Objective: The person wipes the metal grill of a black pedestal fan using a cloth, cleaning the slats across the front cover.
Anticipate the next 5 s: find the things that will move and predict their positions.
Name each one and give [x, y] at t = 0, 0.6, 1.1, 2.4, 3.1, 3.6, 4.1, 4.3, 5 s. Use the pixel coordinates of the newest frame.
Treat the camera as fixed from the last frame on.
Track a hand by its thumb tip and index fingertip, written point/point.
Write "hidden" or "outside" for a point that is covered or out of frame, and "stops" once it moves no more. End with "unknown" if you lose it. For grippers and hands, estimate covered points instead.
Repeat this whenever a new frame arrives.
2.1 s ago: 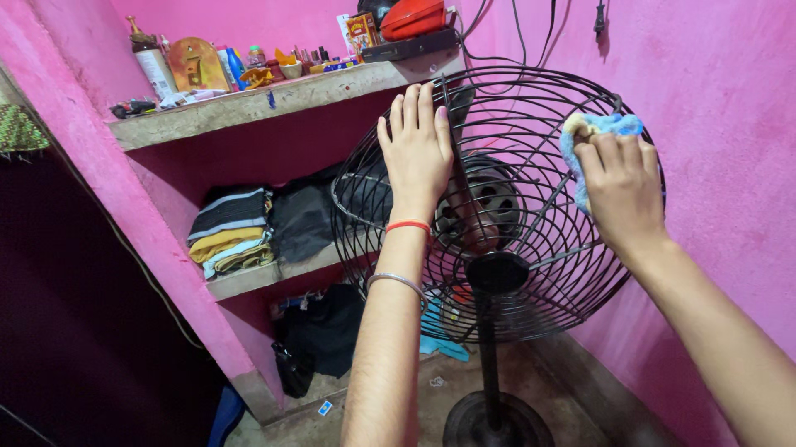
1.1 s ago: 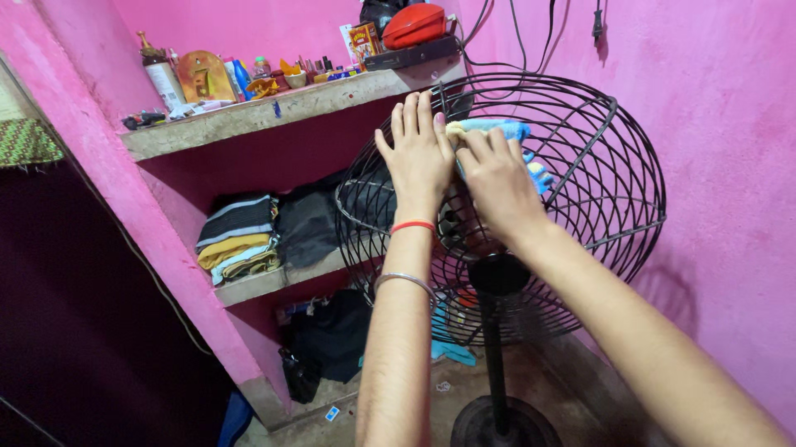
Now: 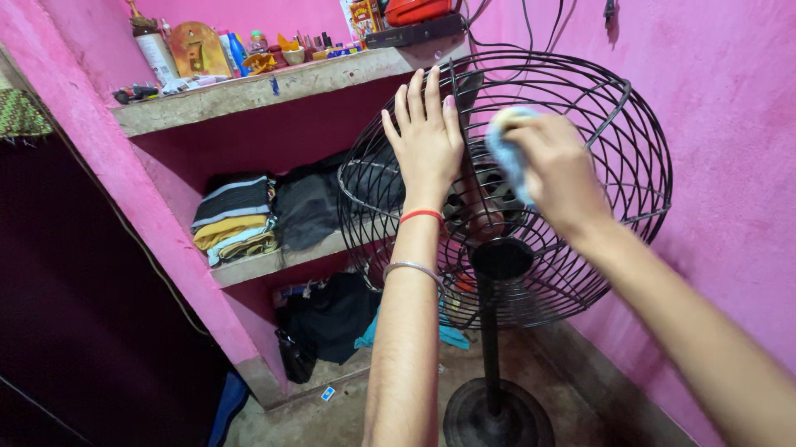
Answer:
blue and yellow cloth: [510, 143] [500, 140] [547, 139] [519, 146] [553, 150] [602, 155] [516, 167] [510, 164] [551, 167]
left hand: [451, 103]/[432, 68] [455, 111]/[432, 78] [454, 112]/[431, 84] stops
right hand: [524, 161]/[513, 136] [496, 160]/[483, 131] [550, 160]/[535, 130] [510, 178]/[501, 147] [550, 175]/[540, 146] [581, 173]/[575, 153] [523, 194]/[510, 159] [510, 201]/[494, 161] [550, 187]/[541, 162]

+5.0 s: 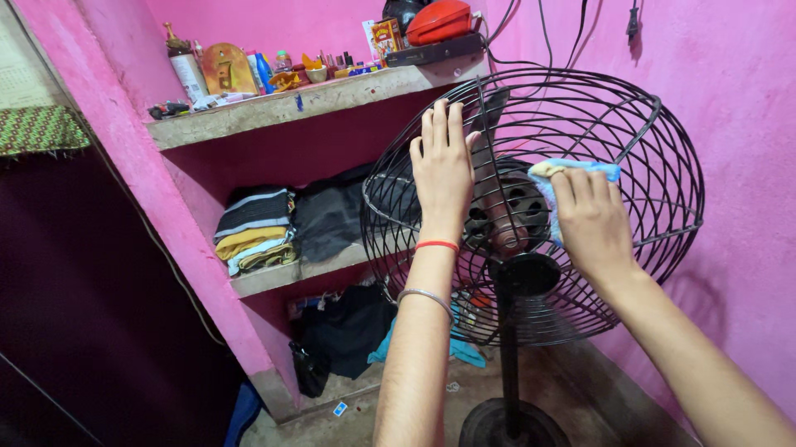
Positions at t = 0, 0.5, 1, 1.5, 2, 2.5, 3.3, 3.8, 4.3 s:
blue and yellow cloth: [567, 184] [561, 194] [532, 195] [540, 195] [555, 197] [576, 198] [513, 205] [516, 213] [559, 214]
right hand: [567, 203]/[558, 178] [568, 204]/[559, 176] [532, 226]/[515, 194] [542, 222]/[526, 193] [553, 218]/[540, 192] [569, 217]/[562, 196] [523, 237]/[508, 207] [525, 238]/[515, 213] [564, 240]/[556, 211]

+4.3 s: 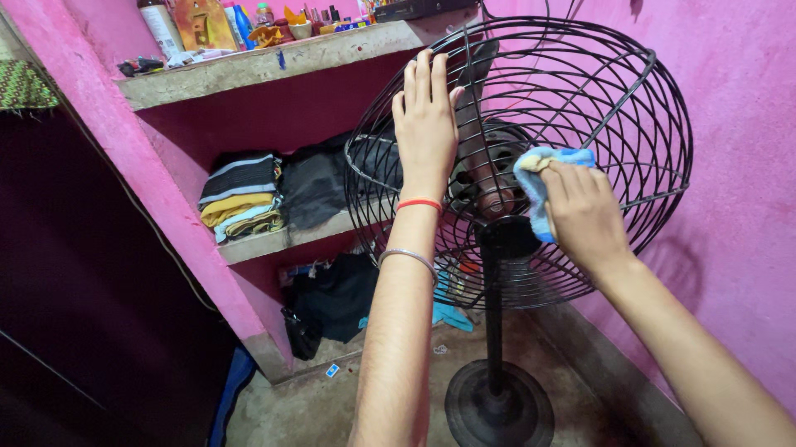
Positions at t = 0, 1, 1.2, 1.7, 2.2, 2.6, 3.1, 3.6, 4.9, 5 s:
blue and yellow cloth: [545, 174] [545, 184] [552, 195] [528, 198] [528, 207] [524, 206] [541, 224] [642, 90] [680, 169] [682, 178]
left hand: [459, 88]/[437, 55] [458, 88]/[435, 55] [456, 86]/[434, 54] [454, 88]/[432, 55] [456, 89]/[433, 56] [453, 91]/[432, 59] [458, 92]/[436, 58] [591, 51]/[579, 13] [630, 64]/[611, 43] [630, 64]/[610, 44]
right hand: [549, 201]/[541, 170] [545, 217]/[538, 183] [548, 231]/[541, 199] [527, 227]/[514, 197] [531, 240]/[519, 213] [516, 226]/[515, 214] [555, 200]/[540, 194] [639, 101]/[666, 69] [691, 160]/[692, 155] [686, 174]/[692, 165]

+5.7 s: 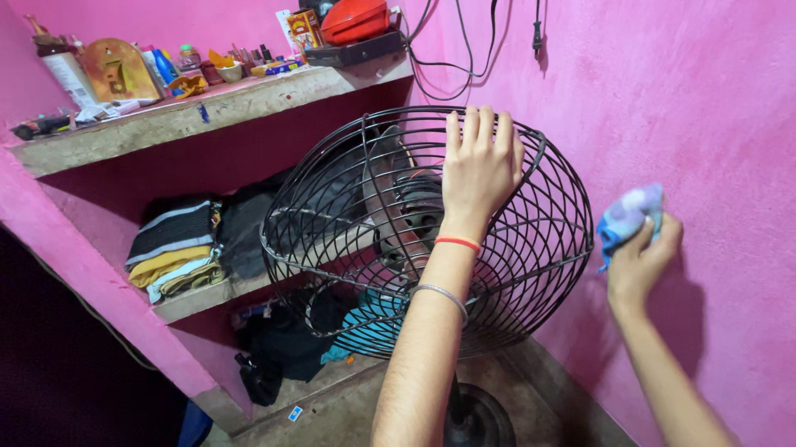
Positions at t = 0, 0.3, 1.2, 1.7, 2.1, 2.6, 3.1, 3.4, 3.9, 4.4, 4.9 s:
blue and yellow cloth: [628, 220] [543, 154] [554, 157] [565, 170] [583, 219] [584, 220] [548, 166] [553, 174] stops
right hand: [645, 217]/[650, 211] [562, 147]/[558, 128] [568, 140]/[553, 148] [582, 154]/[562, 157] [605, 200]/[584, 197] [601, 215]/[595, 213] [560, 165]/[568, 146] [562, 173]/[561, 156] [566, 173]/[560, 155] [565, 174]/[559, 155] [571, 176]/[566, 158]

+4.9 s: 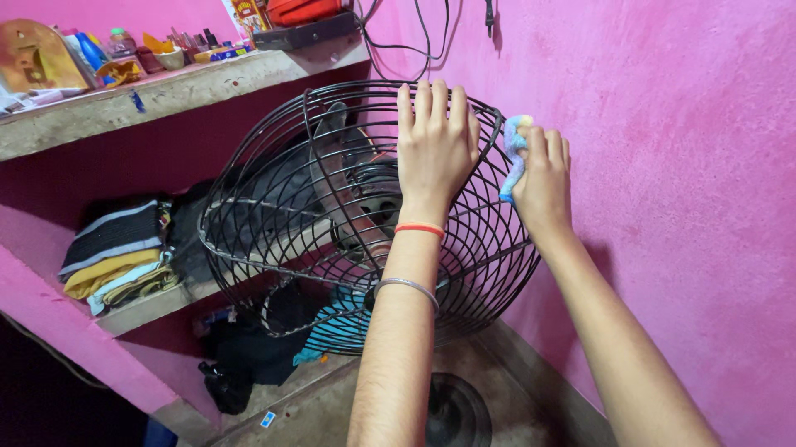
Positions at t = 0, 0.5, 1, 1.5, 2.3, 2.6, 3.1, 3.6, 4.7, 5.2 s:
blue and yellow cloth: [514, 155] [534, 177] [545, 214] [532, 162] [505, 166] [511, 172] [534, 206] [539, 226] [486, 166] [489, 171]
left hand: [470, 110]/[452, 91] [467, 106]/[450, 88] [467, 101]/[448, 89] stops
right hand: [527, 155]/[521, 137] [549, 181]/[542, 161] [553, 210]/[557, 186] [544, 161]/[548, 141] [520, 168]/[511, 145] [526, 176]/[519, 151] [541, 206]/[545, 185] [552, 229]/[552, 202] [489, 166]/[492, 152] [497, 167]/[496, 151]

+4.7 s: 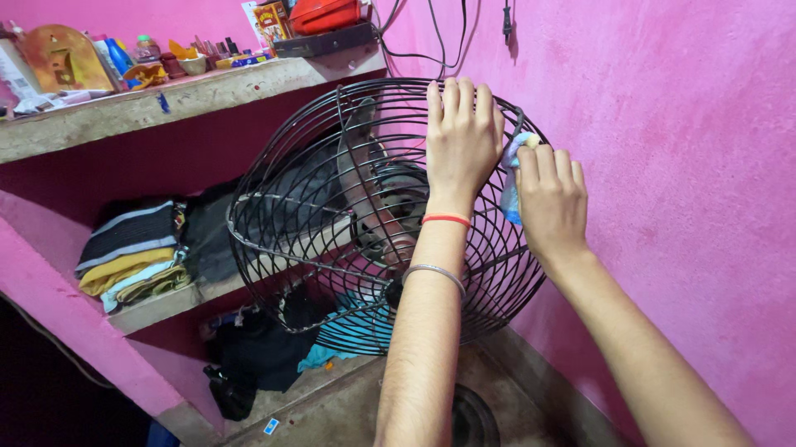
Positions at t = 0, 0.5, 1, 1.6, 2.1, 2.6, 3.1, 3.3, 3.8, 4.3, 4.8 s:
blue and yellow cloth: [516, 171] [519, 176] [522, 175] [524, 178] [551, 229] [547, 244] [546, 248] [526, 216] [492, 186] [494, 191] [500, 192]
left hand: [496, 106]/[477, 96] [497, 106]/[480, 92] [506, 109]/[483, 93] [512, 114]/[483, 88] [511, 115]/[484, 89] [501, 131]/[485, 93] [458, 166]/[469, 122] [457, 167]/[464, 121] [460, 169]/[457, 119] [460, 168]/[457, 118] [471, 169]/[459, 118]
right hand: [519, 171]/[523, 158] [527, 173]/[526, 157] [529, 173]/[528, 159] [532, 175]/[532, 163] [553, 225]/[558, 211] [559, 242]/[561, 224] [553, 235]/[560, 223] [536, 205]/[544, 188] [496, 185]/[497, 177] [498, 188]/[499, 176] [503, 192]/[505, 177]

